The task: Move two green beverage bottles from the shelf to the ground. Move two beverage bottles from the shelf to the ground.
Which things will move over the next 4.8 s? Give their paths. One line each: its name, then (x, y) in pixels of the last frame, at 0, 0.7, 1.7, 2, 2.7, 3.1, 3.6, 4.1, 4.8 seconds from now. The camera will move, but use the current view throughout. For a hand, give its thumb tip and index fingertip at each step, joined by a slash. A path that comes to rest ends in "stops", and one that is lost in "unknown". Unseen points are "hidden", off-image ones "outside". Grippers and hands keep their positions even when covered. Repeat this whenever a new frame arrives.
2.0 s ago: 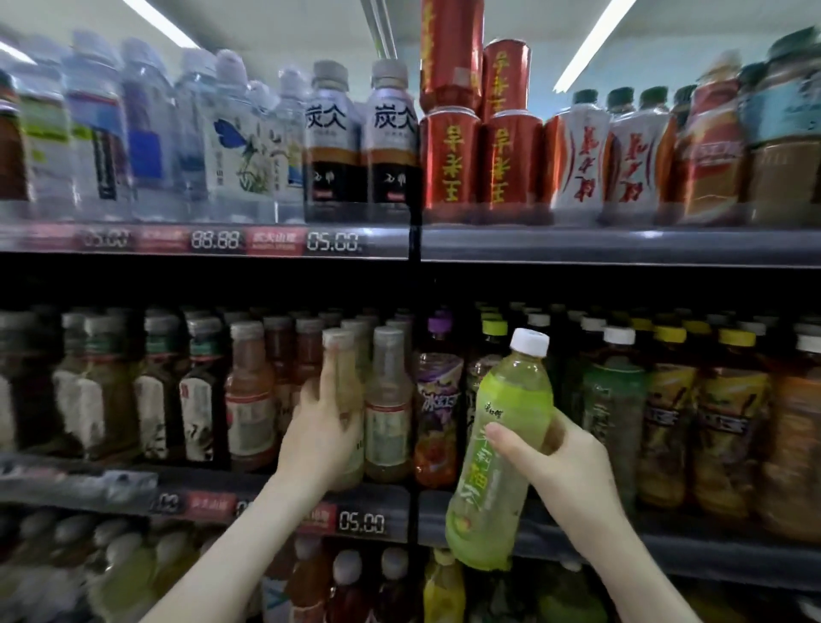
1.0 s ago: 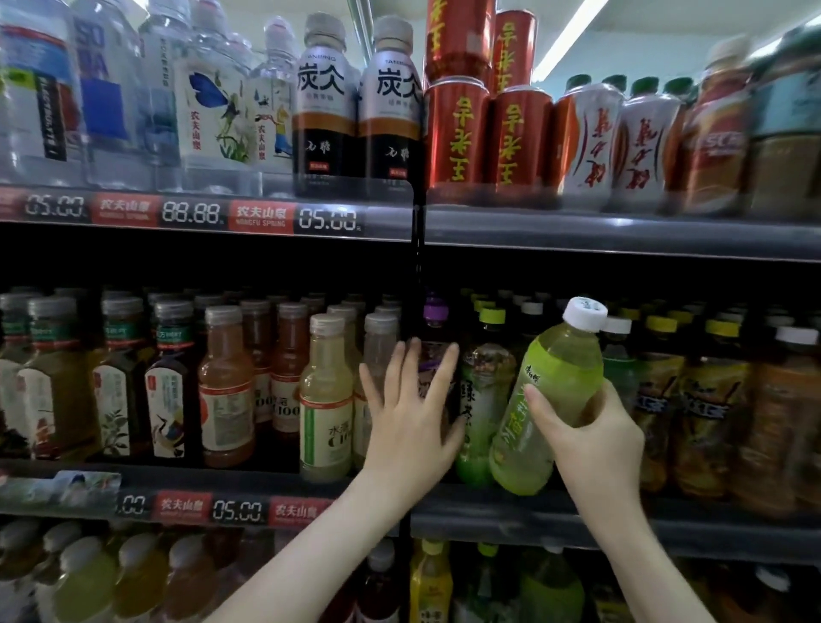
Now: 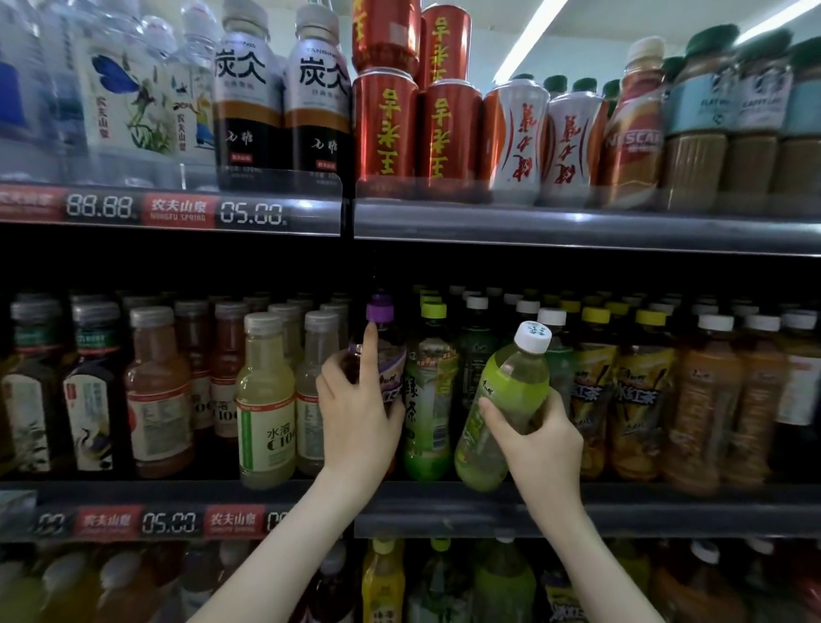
lime-green drink bottle with white cap: (503, 409) outside outside outside outside outside hidden hidden hidden
left hand: (395, 404)/(372, 326) (700, 421)/(690, 371) outside outside outside outside outside outside outside
right hand: (482, 403)/(511, 385) (775, 417)/(786, 408) outside outside outside outside outside outside outside

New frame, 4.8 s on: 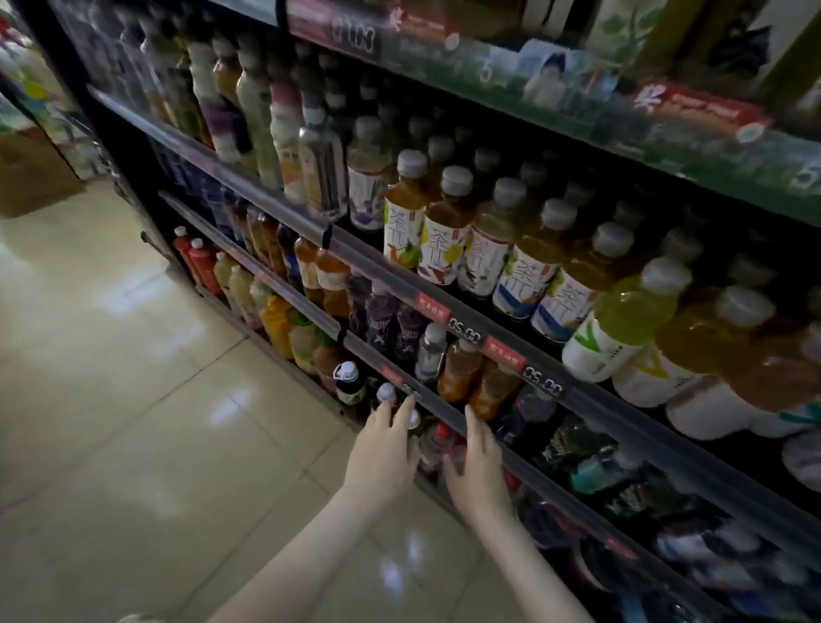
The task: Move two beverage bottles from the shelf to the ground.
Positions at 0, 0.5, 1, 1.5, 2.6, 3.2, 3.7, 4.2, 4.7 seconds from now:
clear water bottle with white and blue label: (431, 352) (433, 348) (413, 370) (530, 503) outside (652, 552) (669, 577) (667, 583) (689, 595)
soda water bottle with teal label: (603, 471) (603, 471) (603, 471) (603, 471) (603, 471) (607, 464) (593, 497) (590, 491) (607, 471)
dark green sports drink bottle: (645, 498) (645, 498) (645, 498) (645, 498) (645, 498) (645, 498) (645, 498) (645, 498) (656, 484)
left hand: (410, 431)/(408, 385) (435, 373)/(427, 341) (426, 376)/(406, 362) (551, 528)/(555, 460) (681, 607)/(672, 560) (604, 490)/(641, 456) (583, 522)/(623, 498) (576, 522)/(604, 496) (650, 525)/(662, 487)
right hand: (445, 449)/(470, 399) (478, 397)/(497, 362) (444, 410)/(459, 379) (510, 531)/(530, 483) outside (627, 557)/(663, 539) (641, 582)/(676, 567) (639, 587)/(674, 573) (658, 591)/(697, 583)

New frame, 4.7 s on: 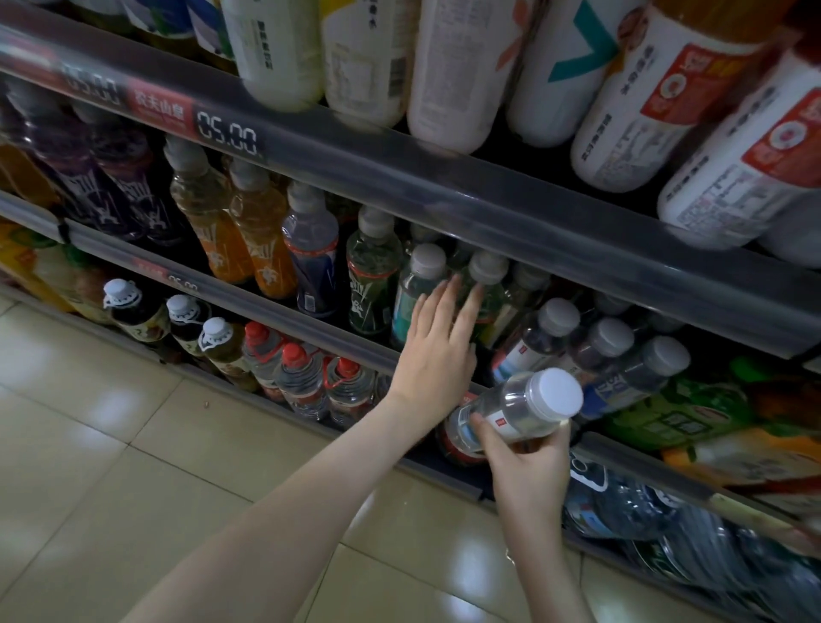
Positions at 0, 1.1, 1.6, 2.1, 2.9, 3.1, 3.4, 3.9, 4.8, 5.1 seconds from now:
clear water bottle with white and blue label: (513, 412) (503, 367) (467, 330) stops
soda water bottle with teal label: (417, 295) (417, 295) (417, 295) (417, 295) (417, 295) (417, 295) (417, 295) (417, 295) (411, 299) (387, 311)
dark green sports drink bottle: (477, 302) (379, 343) (336, 348) (309, 361) (362, 362) (410, 343) (417, 337) (405, 331) (476, 340) (471, 335)
left hand: (464, 345)/(468, 289) (411, 364)/(352, 309) (356, 362)/(307, 316) (318, 357)/(270, 303) (368, 353)/(355, 299) (355, 311)/(359, 272) (379, 309)/(351, 278) (350, 314)/(341, 268) (424, 331)/(392, 276) (412, 337)/(386, 295)
right hand: (472, 417)/(520, 393) (465, 379)/(513, 350) (441, 336)/(481, 313) (445, 341)/(487, 328) (332, 380)/(352, 347) (366, 363)/(403, 334) (375, 364)/(396, 346) (358, 362)/(378, 344) (419, 362)/(452, 352) (422, 360)/(456, 348)

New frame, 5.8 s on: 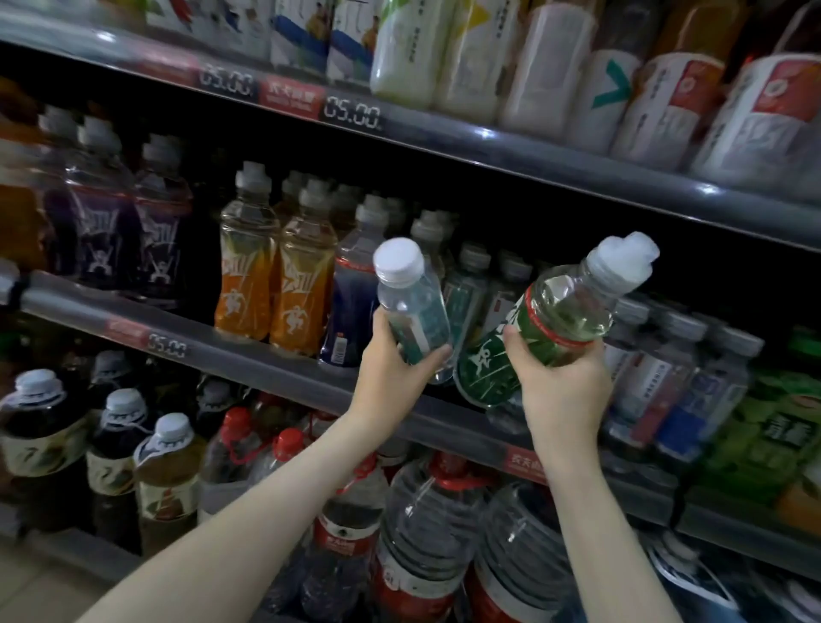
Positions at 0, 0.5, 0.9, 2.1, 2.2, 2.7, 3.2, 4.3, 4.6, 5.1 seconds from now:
clear water bottle with white and blue label: (540, 337) (540, 337) (540, 337) (540, 350) (541, 348) (516, 335) (550, 353) stops
soda water bottle with teal label: (416, 312) (384, 288) (461, 313) (451, 332) (451, 332) (451, 332) (461, 312) (508, 331) stops
dark green sports drink bottle: (549, 324) (514, 326) (600, 349) (624, 370) (626, 372) (657, 385) (606, 387) (536, 325) (471, 312) (449, 309)
left hand: (448, 350)/(409, 314) (421, 322)/(389, 288) (474, 343)/(434, 291) (525, 370)/(517, 311) (546, 375)/(522, 303) (504, 390)/(486, 310) (509, 380)/(462, 304) (404, 339)/(410, 275) (402, 339)/(403, 268) (390, 344)/(380, 268)
right hand: (505, 327)/(542, 319) (475, 333)/(508, 323) (562, 357)/(588, 347) (588, 366)/(611, 366) (590, 368)/(614, 369) (625, 377)/(642, 380) (577, 380)/(596, 382) (500, 330)/(527, 330) (435, 320)/(471, 310) (412, 332)/(476, 307)

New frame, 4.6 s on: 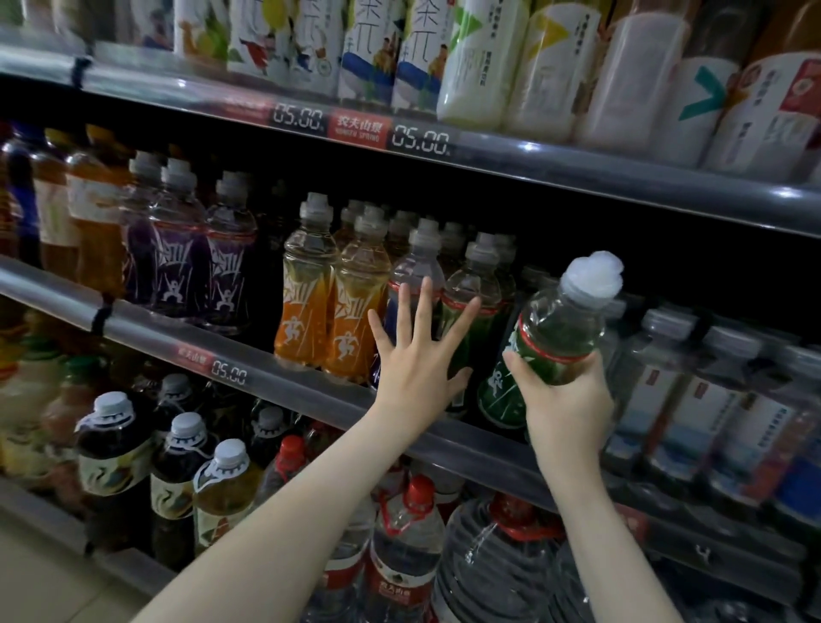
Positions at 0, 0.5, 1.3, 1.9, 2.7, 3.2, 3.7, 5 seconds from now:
dark green sports drink bottle: (549, 344) (517, 339) (502, 333) (507, 330) (507, 330) (507, 330) hidden hidden
left hand: (464, 370)/(467, 296) (452, 375)/(443, 296) (444, 385)/(426, 314) (457, 422)/(456, 387) outside unknown
right hand: (506, 352)/(545, 341) (475, 363)/(545, 337) (465, 375)/(536, 335) (477, 423)/(494, 390) outside unknown

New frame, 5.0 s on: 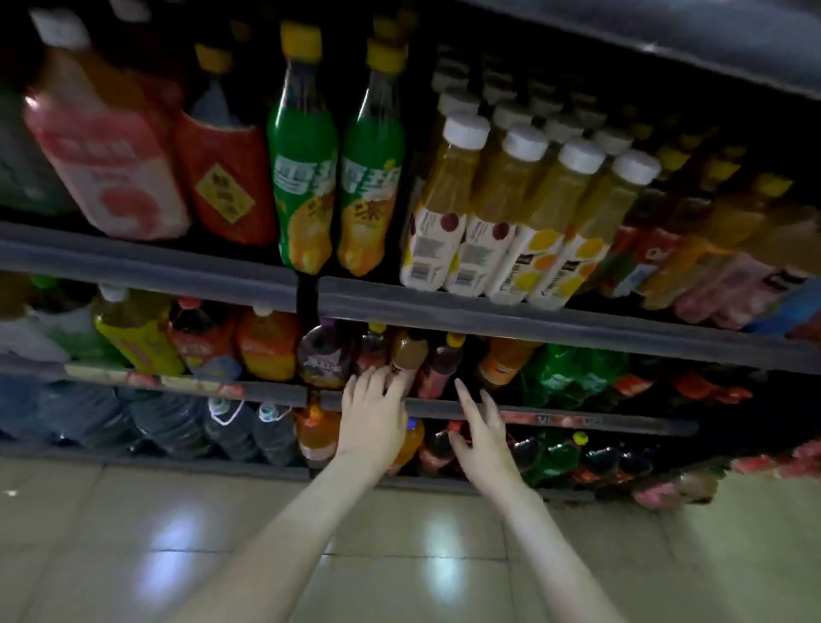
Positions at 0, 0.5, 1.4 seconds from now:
left hand: (396, 421)/(402, 385) (412, 375)/(420, 344) (406, 394)/(417, 354)
right hand: (451, 428)/(457, 376) (431, 375)/(438, 338) (439, 381)/(444, 339)

